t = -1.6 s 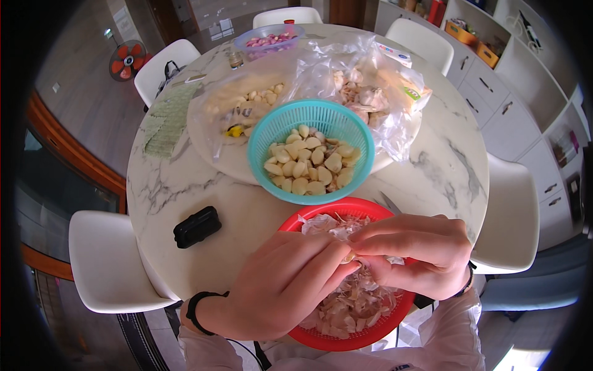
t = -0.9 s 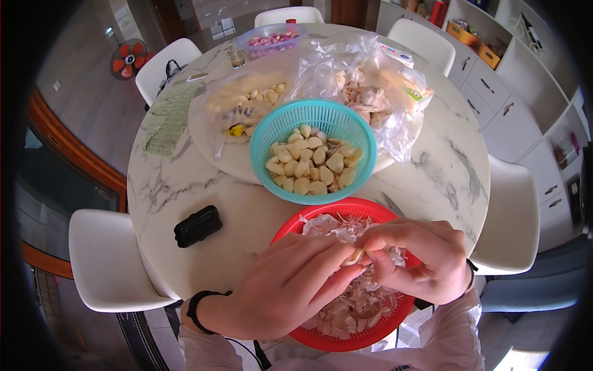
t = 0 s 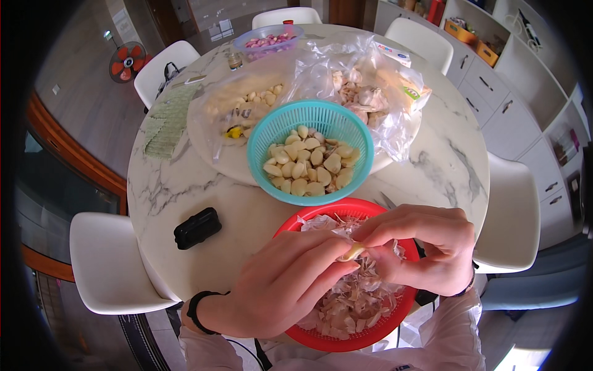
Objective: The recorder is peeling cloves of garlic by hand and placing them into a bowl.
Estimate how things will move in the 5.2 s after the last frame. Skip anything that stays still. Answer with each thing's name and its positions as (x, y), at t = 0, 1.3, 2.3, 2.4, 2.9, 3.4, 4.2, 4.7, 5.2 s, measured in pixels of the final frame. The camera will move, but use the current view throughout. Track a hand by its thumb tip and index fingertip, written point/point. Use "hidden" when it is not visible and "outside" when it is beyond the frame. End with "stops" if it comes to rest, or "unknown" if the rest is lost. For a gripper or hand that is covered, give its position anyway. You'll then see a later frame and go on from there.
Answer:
large pale garlic clove: (351, 252) (350, 255) (345, 257) (346, 258) (348, 264) (348, 264) (354, 265) (357, 274) (345, 271)
left hand: (341, 267)/(345, 243) (338, 270)/(333, 243) (346, 277)/(345, 243) (346, 277)/(343, 241) (337, 282)/(341, 250) (339, 281)/(340, 251) (338, 287)/(340, 262) (345, 293)/(335, 285) (343, 294)/(330, 269)
right hand: (375, 254)/(370, 237) (391, 247)/(391, 233) (372, 263)/(369, 254) (373, 264)/(368, 256) (380, 280)/(377, 266) (378, 278)/(379, 261) (370, 284)/(369, 260) (371, 284)/(377, 272) (370, 279)/(375, 261)

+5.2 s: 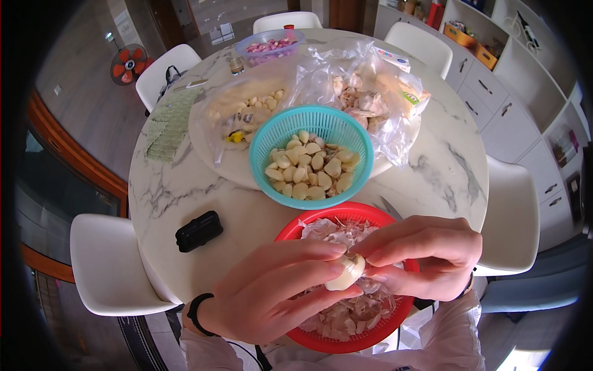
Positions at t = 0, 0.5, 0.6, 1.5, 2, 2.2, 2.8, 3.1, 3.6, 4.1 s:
large pale garlic clove: (346, 272) (348, 279) (348, 279) (347, 275) (347, 276) (344, 274) (345, 273) (346, 271) (345, 271) (335, 258)
left hand: (344, 295)/(331, 269) (351, 318)/(332, 265) (349, 316)/(337, 261) (347, 302)/(344, 249) (347, 292)/(343, 269) (344, 290)/(342, 266) (346, 285)/(345, 258) (345, 289)/(341, 264) (348, 282)/(350, 251) (338, 270)/(335, 236)
right hand: (370, 280)/(375, 261) (367, 271)/(374, 266) (366, 273)/(373, 265) (372, 282)/(375, 267) (372, 290)/(371, 272) (365, 284)/(363, 274) (365, 282)/(365, 272) (369, 282)/(366, 274) (363, 277)/(366, 270) (368, 259)/(365, 245)

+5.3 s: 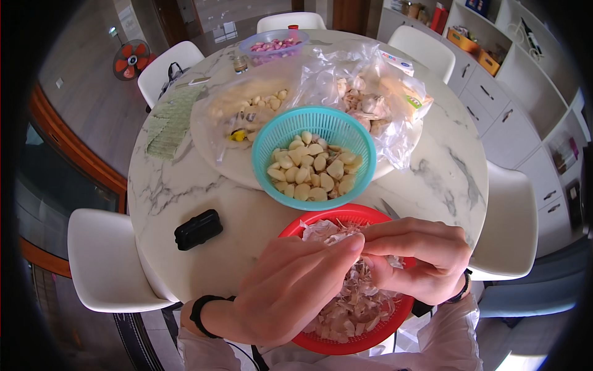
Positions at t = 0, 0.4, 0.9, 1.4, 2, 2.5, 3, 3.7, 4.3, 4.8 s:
large pale garlic clove: hidden hidden (354, 266) (351, 266) (354, 265) hidden hidden (351, 261) (349, 261) (315, 191)
left hand: (339, 272)/(354, 233) (332, 268)/(349, 236) (338, 280)/(347, 242) (339, 278)/(346, 246) (343, 275)/(355, 252) (340, 271)/(353, 250) (339, 270)/(347, 248) (339, 269)/(349, 249) (337, 274)/(341, 245) (314, 206)/(317, 179)
right hand: (368, 264)/(368, 244) (364, 264)/(364, 245) (364, 268)/(373, 257) (372, 268)/(366, 251) (372, 262)/(371, 256) (369, 266)/(369, 253) (370, 262)/(367, 251) (365, 264)/(366, 245) (374, 261)/(378, 245) (390, 241)/(389, 227)

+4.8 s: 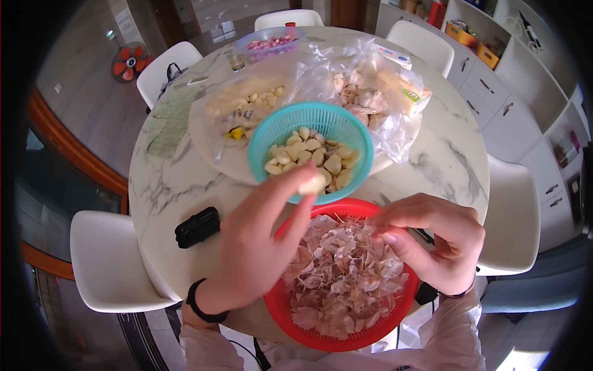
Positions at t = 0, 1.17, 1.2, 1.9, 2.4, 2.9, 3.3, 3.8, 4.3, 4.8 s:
garlic clove with brownish root tip: hidden hidden hidden (337, 119) (359, 265) (367, 255) (358, 253) (360, 257) (361, 249) (366, 251)
left hand: (311, 199)/(313, 172) (183, 227)/(192, 206) (173, 256)/(184, 232) outside (331, 292)/(331, 234) (341, 270)/(360, 257) (338, 264)/(342, 257) (350, 286)/(352, 272) (344, 281)/(348, 264) (339, 274)/(346, 264)
right hand: (388, 234)/(387, 219) (327, 139)/(319, 132) (324, 138)/(318, 132) (334, 122)/(335, 125) (372, 269)/(348, 238) (368, 273)/(347, 243) (367, 272)/(348, 241) (367, 276)/(348, 242) (370, 272)/(352, 234) (372, 274)/(355, 235)

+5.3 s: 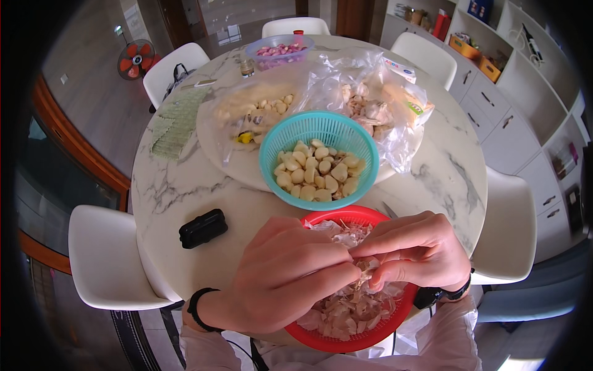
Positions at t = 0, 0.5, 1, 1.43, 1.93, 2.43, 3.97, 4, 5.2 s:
garlic clove with brownish root tip: (367, 264) (363, 255) (404, 223) (381, 251) (371, 271) (367, 271) (359, 271) (360, 270) (362, 242)
left hand: (341, 275)/(353, 272) (338, 274)/(353, 248) (327, 281)/(349, 255) (329, 274)/(340, 265) (345, 278)/(350, 269) (346, 275)/(349, 272) (341, 281)/(345, 273) (342, 280)/(346, 272) (346, 286)/(352, 275)
right hand: (377, 280)/(353, 248) (365, 269)/(350, 243) (416, 210)/(383, 208) (390, 243)/(366, 234) (379, 263)/(358, 258) (374, 266)/(357, 264) (373, 278)/(343, 253) (373, 280)/(343, 256) (374, 244)/(347, 233)

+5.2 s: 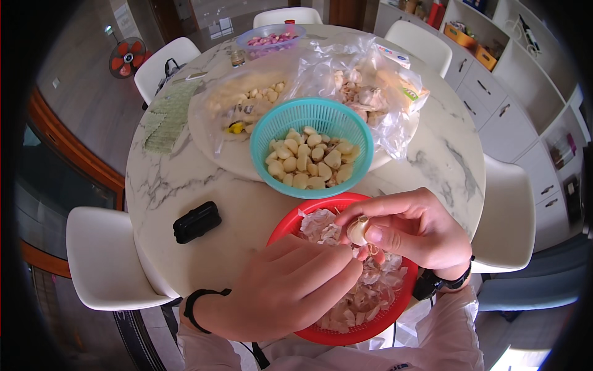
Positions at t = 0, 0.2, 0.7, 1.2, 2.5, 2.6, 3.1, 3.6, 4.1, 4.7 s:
garlic clove with brownish root tip: (358, 231) (374, 189) (357, 239) (353, 249) (347, 241) (348, 241) (382, 208) (376, 217) (358, 251) (353, 253)
left hand: (342, 278)/(348, 267) (335, 285)/(344, 272) (328, 256)/(334, 237) (325, 258)/(338, 243) (324, 248)/(328, 239) (323, 245)/(328, 239) (322, 245)/(325, 240) (320, 256)/(335, 244) (340, 267)/(345, 242) (330, 265)/(343, 247)
right hand: (370, 233)/(341, 222) (375, 212)/(352, 192) (372, 254)/(358, 220) (365, 264)/(356, 242) (360, 252)/(350, 232) (361, 252)/(350, 228) (390, 222)/(378, 180) (395, 218)/(367, 189) (374, 253)/(354, 233) (366, 259)/(352, 235)

